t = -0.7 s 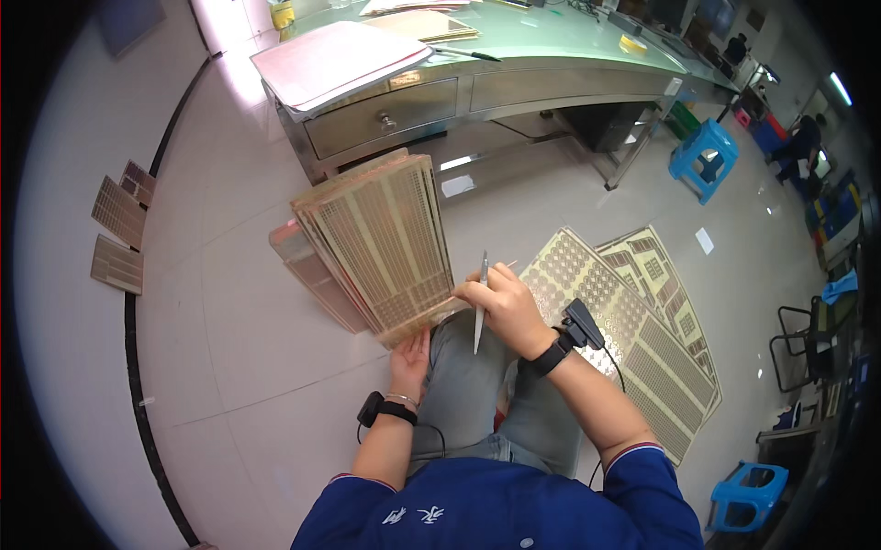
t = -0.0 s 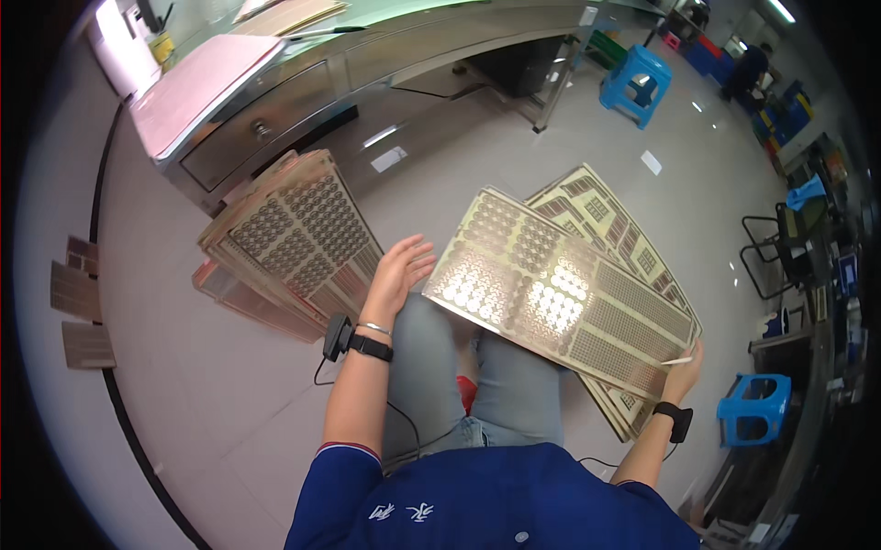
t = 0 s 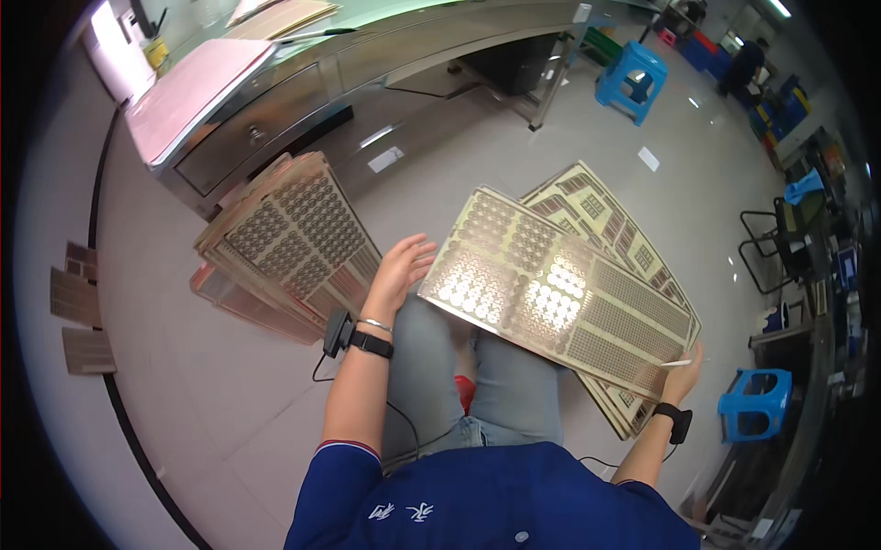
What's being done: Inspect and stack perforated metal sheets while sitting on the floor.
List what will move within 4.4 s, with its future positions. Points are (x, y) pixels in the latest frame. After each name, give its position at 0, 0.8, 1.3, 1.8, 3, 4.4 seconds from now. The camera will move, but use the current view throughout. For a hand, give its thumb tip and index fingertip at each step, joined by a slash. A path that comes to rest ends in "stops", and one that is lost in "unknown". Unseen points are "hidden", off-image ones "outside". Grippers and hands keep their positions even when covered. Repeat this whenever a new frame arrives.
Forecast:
perforated metal sheet with circles and grid strips: (564, 294) (569, 305) (582, 332) (571, 319) (297, 253) (289, 238)
perforated metal sheet with circles and grid strips: hidden (513, 209) (513, 209) (513, 209) (513, 209) (574, 296)
left hand: (415, 247)/(421, 237) (378, 262)/(387, 253) (362, 293)/(353, 266) (321, 310)/(316, 280) (325, 315)/(331, 302) (372, 277)/(384, 258)
right hand: (683, 349)/(690, 340) (697, 353)/(697, 344) (735, 347)/(736, 325) (726, 336)/(725, 319) (500, 288)/(489, 267) (700, 355)/(702, 346)

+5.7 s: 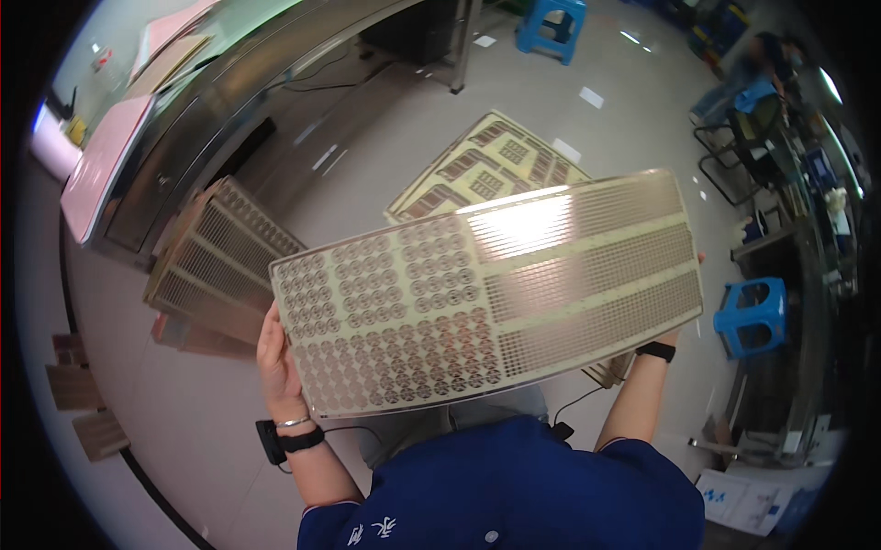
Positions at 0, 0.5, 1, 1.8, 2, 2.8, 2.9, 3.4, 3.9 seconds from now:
perforated metal sheet with circles and grid strips: (489, 296) (506, 280) (408, 297) (288, 291) (249, 263) stops
left hand: (277, 322)/(282, 294) (293, 346)/(285, 314) (295, 368)/(302, 349) (285, 345)/(302, 329) (264, 325)/(283, 311) (422, 250)/(427, 231) (423, 253)/(427, 232) (341, 299)/(336, 274) (318, 335)/(311, 311)
right hand: (695, 273)/(678, 248) (676, 247)/(674, 231) (590, 210)/(602, 202) (323, 318)/(300, 313) (441, 282)/(422, 268) (639, 269)/(637, 255) (621, 260)/(618, 246) (566, 236)/(551, 219) (551, 247)/(537, 233)

